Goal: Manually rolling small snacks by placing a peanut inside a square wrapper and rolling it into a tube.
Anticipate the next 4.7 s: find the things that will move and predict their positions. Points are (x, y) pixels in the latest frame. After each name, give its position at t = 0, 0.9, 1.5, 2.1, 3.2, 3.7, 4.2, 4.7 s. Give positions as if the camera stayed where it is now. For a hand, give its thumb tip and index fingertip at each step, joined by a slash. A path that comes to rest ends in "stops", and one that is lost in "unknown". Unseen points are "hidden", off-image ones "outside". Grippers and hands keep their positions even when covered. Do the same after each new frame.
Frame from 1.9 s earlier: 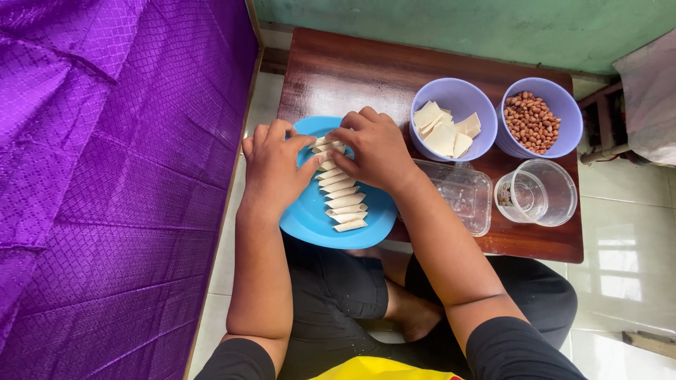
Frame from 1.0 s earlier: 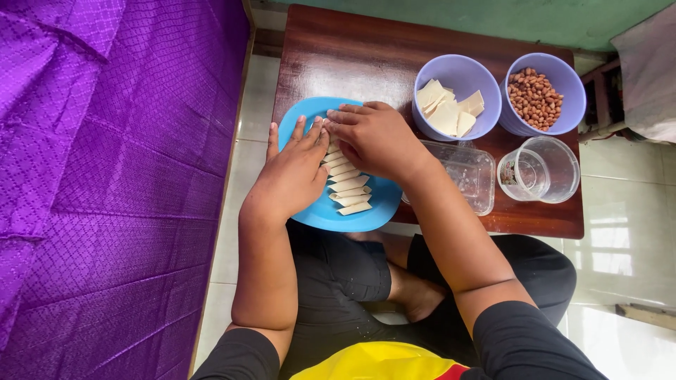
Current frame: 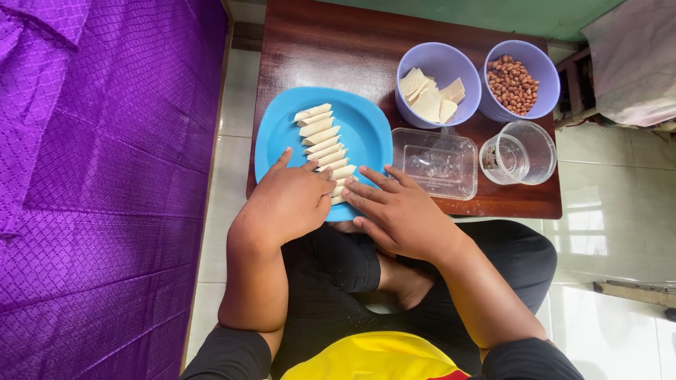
left hand: (326, 193)/(330, 192) (338, 213)/(340, 211) (356, 244)/(370, 233) (339, 206)/(327, 219) (319, 165)/(321, 168) (405, 125)/(410, 114) (416, 127)/(410, 108) (418, 130)/(411, 111)
right hand: (355, 220)/(345, 194) (368, 239)/(359, 212) (391, 237)/(384, 214) (367, 220)/(354, 200) (353, 201)/(351, 178) (431, 132)/(436, 113) (435, 106)/(426, 97) (431, 108)/(419, 99)

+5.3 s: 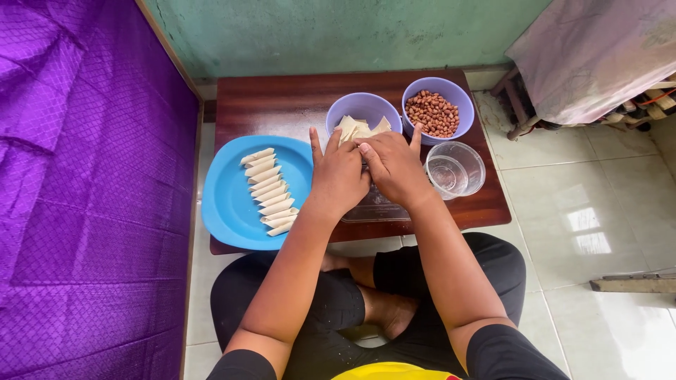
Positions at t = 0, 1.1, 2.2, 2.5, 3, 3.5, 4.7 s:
square dough wrapper: (360, 140) (394, 182) (376, 303) (379, 279) (332, 194) (402, 170) (408, 169)
left hand: (368, 167)/(360, 152) (385, 185)/(393, 176) (363, 314)/(360, 276) (348, 272)/(353, 247) (309, 205)/(304, 185) (391, 230)/(371, 164) (412, 249)/(378, 167)
right hand: (363, 147)/(354, 145) (392, 192)/(405, 168) (373, 313)/(376, 286) (366, 287)/(372, 264) (391, 260)/(390, 174) (419, 247)/(374, 167) (472, 206)/(377, 163)

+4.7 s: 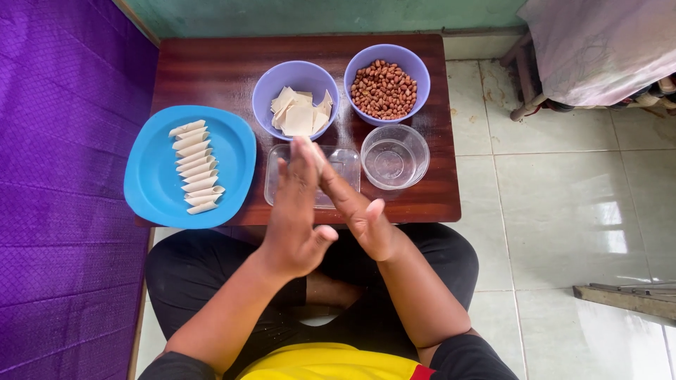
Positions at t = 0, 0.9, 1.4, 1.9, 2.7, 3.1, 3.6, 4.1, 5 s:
square dough wrapper: (314, 158) (298, 164) (306, 170) (307, 178) (308, 179) (301, 176) (317, 184) (313, 183) (320, 183)
left hand: (333, 245)/(310, 150) (224, 179)/(300, 141) (294, 184)/(307, 157) (286, 185)/(305, 159) (290, 186)/(309, 161) (282, 182)/(300, 153) (297, 186)/(317, 156) (291, 173)/(327, 160) (293, 176)/(328, 164)
right hand: (386, 205)/(303, 147) (304, 260)/(295, 164) (302, 257)/(292, 175) (321, 254)/(308, 180) (318, 254)/(309, 177) (329, 210)/(341, 184) (335, 187)/(345, 158) (332, 182)/(340, 156) (338, 184)/(350, 149)

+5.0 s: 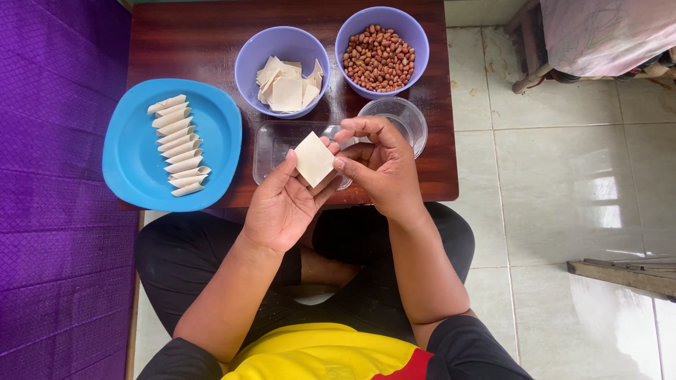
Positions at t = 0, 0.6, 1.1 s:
square dough wrapper: (314, 159) (286, 147) (286, 149)
left hand: (285, 151)/(323, 138) (266, 155)/(289, 148) (267, 156)/(285, 152)
right hand: (333, 160)/(346, 121) (293, 205)/(284, 155) (294, 215)/(285, 158)

